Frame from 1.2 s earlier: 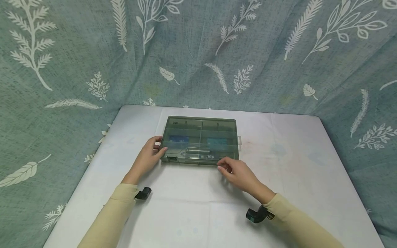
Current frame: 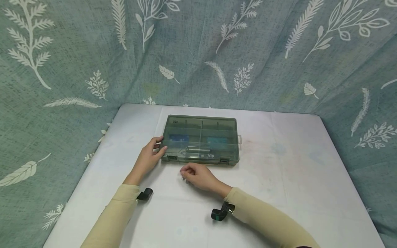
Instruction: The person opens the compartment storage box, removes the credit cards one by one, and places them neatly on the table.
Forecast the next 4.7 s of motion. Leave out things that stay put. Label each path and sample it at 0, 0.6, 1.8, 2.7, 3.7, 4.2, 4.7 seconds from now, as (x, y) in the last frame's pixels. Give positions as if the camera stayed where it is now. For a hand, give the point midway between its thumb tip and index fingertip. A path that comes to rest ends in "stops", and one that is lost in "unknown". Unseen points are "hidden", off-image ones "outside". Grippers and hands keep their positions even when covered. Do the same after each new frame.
right hand: (173, 172) (163, 169) (161, 160) (161, 160) (163, 164) (170, 163) (184, 163)

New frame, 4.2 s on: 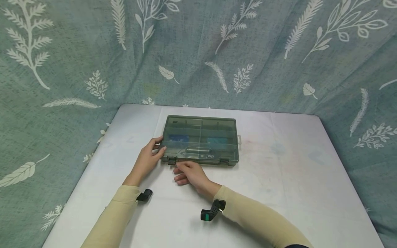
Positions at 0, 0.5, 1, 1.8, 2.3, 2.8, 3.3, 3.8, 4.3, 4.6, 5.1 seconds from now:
right hand: (169, 164) (184, 163) (199, 163) (211, 162) (211, 165) (211, 166) (218, 167) (229, 165) (230, 150) stops

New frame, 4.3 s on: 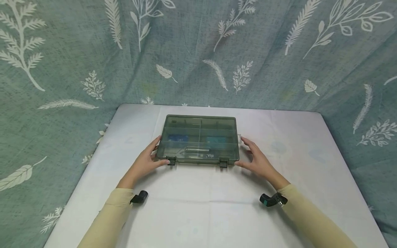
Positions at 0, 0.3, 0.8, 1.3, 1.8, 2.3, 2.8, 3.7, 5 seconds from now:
translucent green compartment storage box: (200, 141) (199, 140) (199, 141) (198, 143) (197, 148) (195, 154) (195, 157) (194, 153) (195, 145)
left hand: (159, 148) (157, 148) (157, 148) (155, 150) (150, 148) (144, 140) (140, 132) (138, 114) (147, 105)
right hand: (230, 150) (228, 150) (228, 150) (228, 152) (230, 152) (232, 148) (234, 140) (236, 117) (233, 103)

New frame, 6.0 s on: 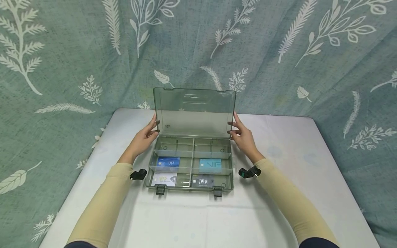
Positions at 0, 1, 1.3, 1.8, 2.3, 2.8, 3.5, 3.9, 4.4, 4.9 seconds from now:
left hand: (150, 124) (154, 132) (154, 132) unknown
right hand: (225, 122) (222, 130) (222, 132) (221, 134) (221, 134) (222, 137) (222, 142) (220, 148) (216, 158) (213, 161)

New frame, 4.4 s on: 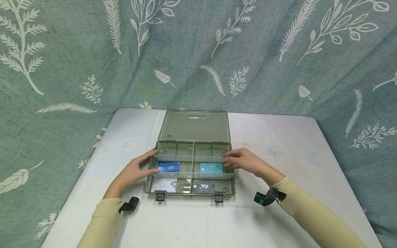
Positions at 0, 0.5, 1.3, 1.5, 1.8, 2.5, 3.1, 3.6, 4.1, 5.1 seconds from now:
teal VIP card: (212, 169) (212, 169) (208, 170) (208, 170) (205, 170) (204, 170) (204, 167) (201, 167) (200, 167) (204, 167)
right hand: (217, 157) (213, 160) (208, 162) (208, 162) (207, 162) (209, 161) (207, 156) (203, 155) (196, 159) (200, 160)

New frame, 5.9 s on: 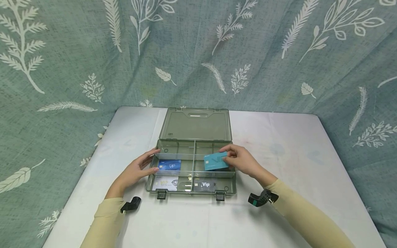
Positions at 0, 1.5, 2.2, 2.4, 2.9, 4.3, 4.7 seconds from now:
teal VIP card: (216, 161) (249, 153) (248, 153) (248, 154) (248, 154) (245, 154) hidden
right hand: (214, 155) (247, 147) (244, 150) (244, 150) (244, 151) (234, 152) (227, 155)

